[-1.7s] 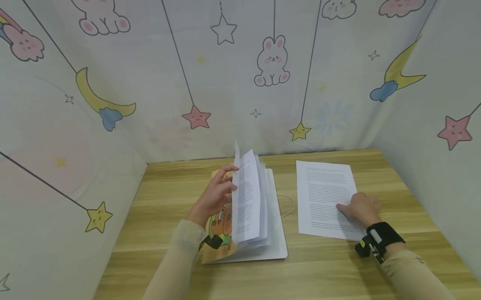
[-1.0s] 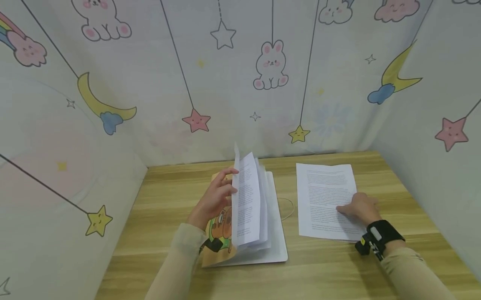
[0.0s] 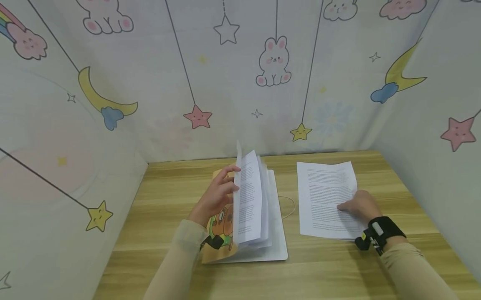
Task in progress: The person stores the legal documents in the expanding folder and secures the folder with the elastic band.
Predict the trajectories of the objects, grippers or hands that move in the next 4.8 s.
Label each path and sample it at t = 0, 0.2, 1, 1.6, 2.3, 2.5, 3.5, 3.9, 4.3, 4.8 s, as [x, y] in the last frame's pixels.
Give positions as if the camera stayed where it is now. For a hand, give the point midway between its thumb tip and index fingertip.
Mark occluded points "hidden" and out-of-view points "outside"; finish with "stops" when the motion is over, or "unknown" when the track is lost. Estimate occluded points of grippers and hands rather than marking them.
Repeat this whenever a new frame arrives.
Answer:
stack of printed white documents: [329, 200] [329, 200] [328, 200] [327, 200] [329, 199] [329, 200] [328, 198] [328, 194] [328, 191] [332, 187]
right hand: [341, 205] [342, 205] [342, 205] [342, 202] [344, 203] [343, 203] [349, 200] [348, 199] [348, 196] [353, 192]

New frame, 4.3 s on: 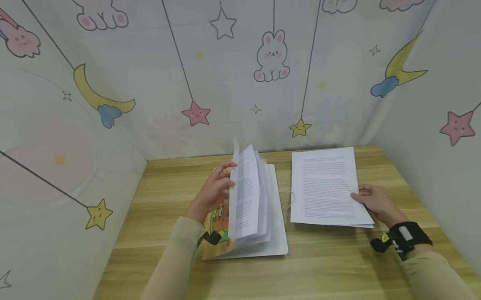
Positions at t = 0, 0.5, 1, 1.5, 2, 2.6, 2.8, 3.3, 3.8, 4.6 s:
stack of printed white documents: [327, 187] [331, 183] [318, 188] [310, 191] [306, 195] [305, 197] [302, 198] [295, 199] [293, 201] [292, 197]
right hand: [347, 192] [353, 188] [338, 192] [331, 193] [326, 195] [325, 195] [323, 196] [317, 193] stops

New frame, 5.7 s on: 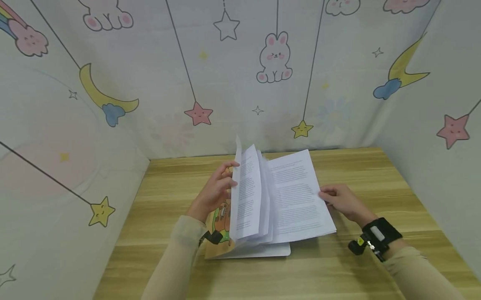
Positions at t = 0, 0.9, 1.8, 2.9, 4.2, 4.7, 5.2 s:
stack of printed white documents: [290, 197] [284, 201] [280, 202] [275, 204] [272, 204] hidden hidden
left hand: [234, 173] [234, 173] [235, 172] [235, 173] [236, 172] [238, 172] [250, 176]
right hand: [311, 193] [295, 195] [285, 196] [274, 198] [271, 198] [275, 197] [288, 195]

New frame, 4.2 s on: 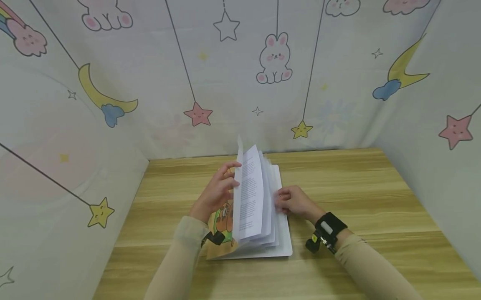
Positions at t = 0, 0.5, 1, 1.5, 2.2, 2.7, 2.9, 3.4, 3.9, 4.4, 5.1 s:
thin elastic cord loop: hidden hidden [291, 201] [291, 201] [291, 201] [291, 201] [291, 201] [291, 201] [291, 201] [290, 201] [274, 200]
left hand: [236, 173] [238, 172] [250, 176] [263, 182] [272, 193] [274, 196] [272, 196] [257, 201] [239, 203] [243, 206] [244, 207]
right hand: [271, 199] [275, 197] [288, 195] [293, 196] [295, 197] [296, 199] [297, 199] [296, 200] [292, 200] [287, 197] [267, 197]

